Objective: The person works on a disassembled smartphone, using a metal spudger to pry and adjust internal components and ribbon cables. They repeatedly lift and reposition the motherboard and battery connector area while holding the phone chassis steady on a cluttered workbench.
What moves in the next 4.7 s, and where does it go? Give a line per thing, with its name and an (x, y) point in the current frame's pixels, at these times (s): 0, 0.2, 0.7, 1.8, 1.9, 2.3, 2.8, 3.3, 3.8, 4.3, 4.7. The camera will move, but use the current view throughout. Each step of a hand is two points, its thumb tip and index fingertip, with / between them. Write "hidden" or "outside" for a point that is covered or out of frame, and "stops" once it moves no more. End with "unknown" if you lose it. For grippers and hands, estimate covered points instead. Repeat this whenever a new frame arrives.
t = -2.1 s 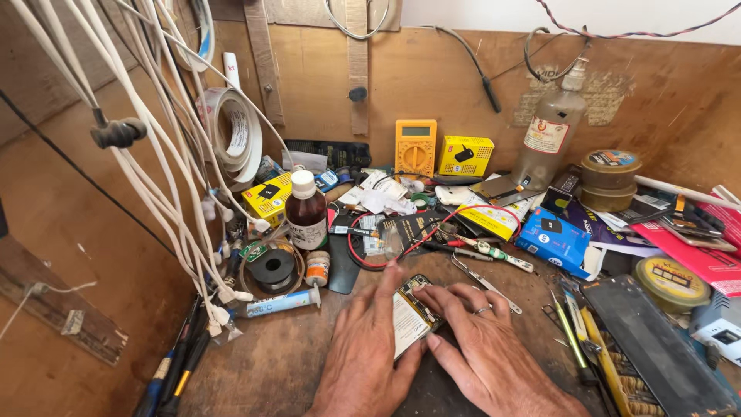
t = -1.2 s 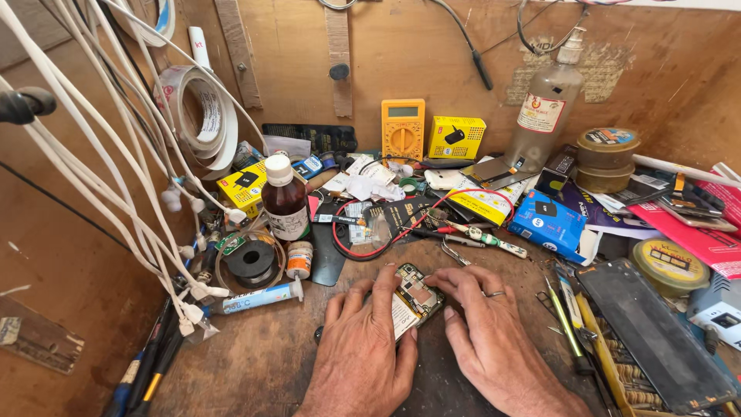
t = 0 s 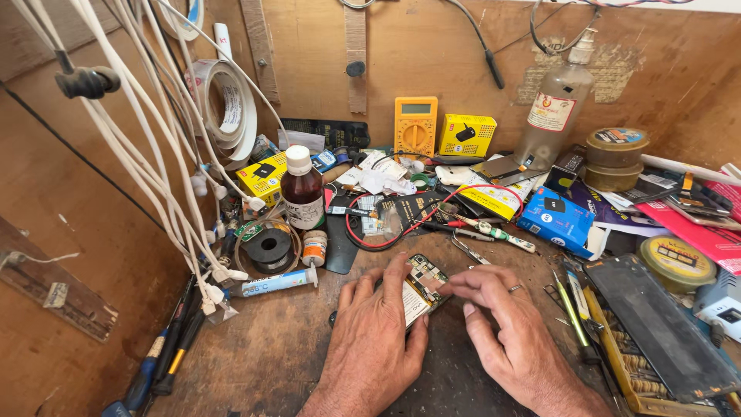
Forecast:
opened smartphone with exposed battery and motherboard: (404, 303) (404, 304) (404, 304) (401, 307) (401, 307) (402, 305) (403, 307) (399, 310) (433, 300) (445, 297) (442, 302)
left hand: (421, 322)/(400, 255) (420, 324)/(399, 255) (421, 323)/(398, 256) (420, 325)/(391, 250) (420, 325)/(391, 250) (420, 324)/(393, 253) (425, 321)/(391, 253) (423, 331)/(375, 271) (435, 288)/(425, 269) (439, 286)/(430, 258) (437, 290)/(425, 246)
right hand: (470, 310)/(458, 279) (470, 314)/(455, 286) (451, 320)/(437, 288) (437, 315)/(423, 277) (436, 313)/(419, 280) (432, 313)/(419, 272) (479, 285)/(477, 248) (497, 276)/(496, 248) (507, 267)/(506, 247) (472, 291)/(455, 266) (460, 295)/(444, 268)

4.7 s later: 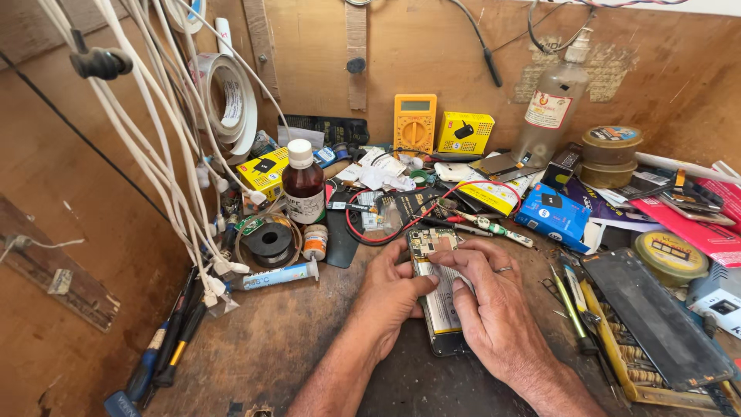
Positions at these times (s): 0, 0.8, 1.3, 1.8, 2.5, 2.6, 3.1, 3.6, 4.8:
right hand: (459, 285)/(443, 259) (455, 287)/(444, 258) (454, 294)/(440, 264) (495, 270)/(485, 253) (482, 272)/(474, 255) (478, 273)/(472, 254) (471, 282)/(457, 261) (458, 294)/(449, 264) (467, 289)/(458, 261)

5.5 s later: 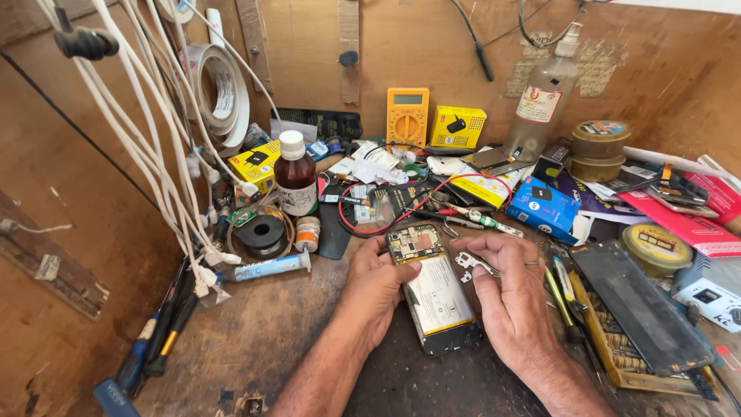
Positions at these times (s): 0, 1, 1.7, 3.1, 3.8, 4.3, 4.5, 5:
opened smartphone with exposed battery and motherboard: (432, 288) (430, 292) (435, 293) (433, 303) stops
left hand: (417, 267)/(401, 235) (419, 269)/(401, 236) (425, 264)/(412, 237) (433, 264)/(425, 245) stops
right hand: (479, 270)/(471, 245) (457, 288)/(448, 256) (480, 264)/(482, 247) (449, 263)/(460, 245) (468, 279)/(457, 262) (469, 285)/(459, 267) (467, 286)/(457, 266) (464, 291)/(450, 263)

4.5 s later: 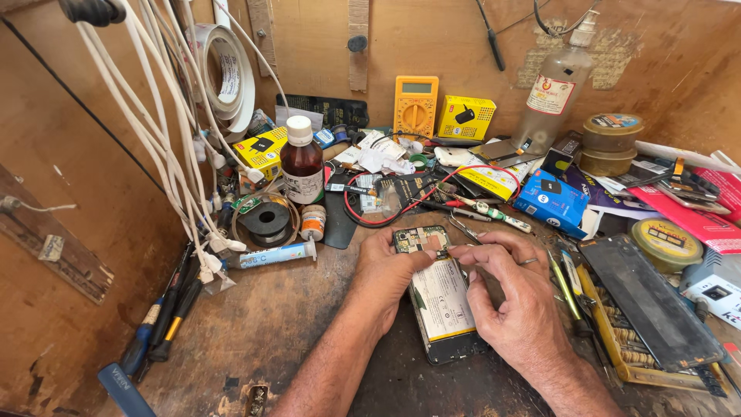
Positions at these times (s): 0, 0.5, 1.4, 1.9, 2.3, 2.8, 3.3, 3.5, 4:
right hand: (474, 278)/(465, 257) (472, 283)/(458, 254) (483, 300)/(462, 279) (488, 292)/(469, 266) (484, 293)/(470, 268) (483, 297)/(462, 258) (502, 272)/(498, 252) (485, 259)/(488, 246) (454, 257)/(467, 245)

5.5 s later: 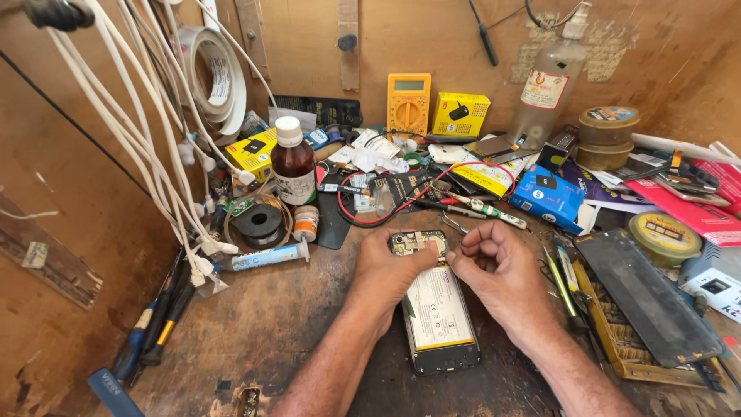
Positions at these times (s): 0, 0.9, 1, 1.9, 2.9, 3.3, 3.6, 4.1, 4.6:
left hand: (437, 250)/(422, 240) (418, 260)/(417, 232) stops
right hand: (449, 257)/(462, 245) (461, 292)/(446, 266) (457, 292)/(446, 271) (465, 291)/(456, 273) (478, 279)/(468, 264) (464, 288)/(454, 270) (461, 291)/(453, 273) (460, 294)/(449, 270) (467, 289)/(457, 267)

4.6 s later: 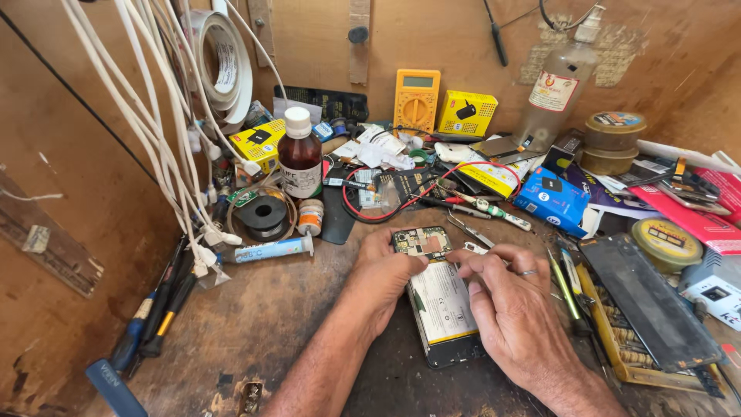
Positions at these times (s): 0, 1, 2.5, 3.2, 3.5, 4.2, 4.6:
left hand: (426, 261)/(421, 231) (425, 259)/(419, 229) (387, 209)/(417, 212) (381, 208)/(421, 223) (388, 219)/(420, 225) (398, 229)/(426, 231) (426, 255)/(423, 232)
right hand: (475, 289)/(465, 267) (473, 296)/(464, 272) (451, 312)/(436, 267) (445, 307)/(436, 270) (461, 294)/(451, 269) (460, 298)/(447, 271) (488, 272)/(477, 261)

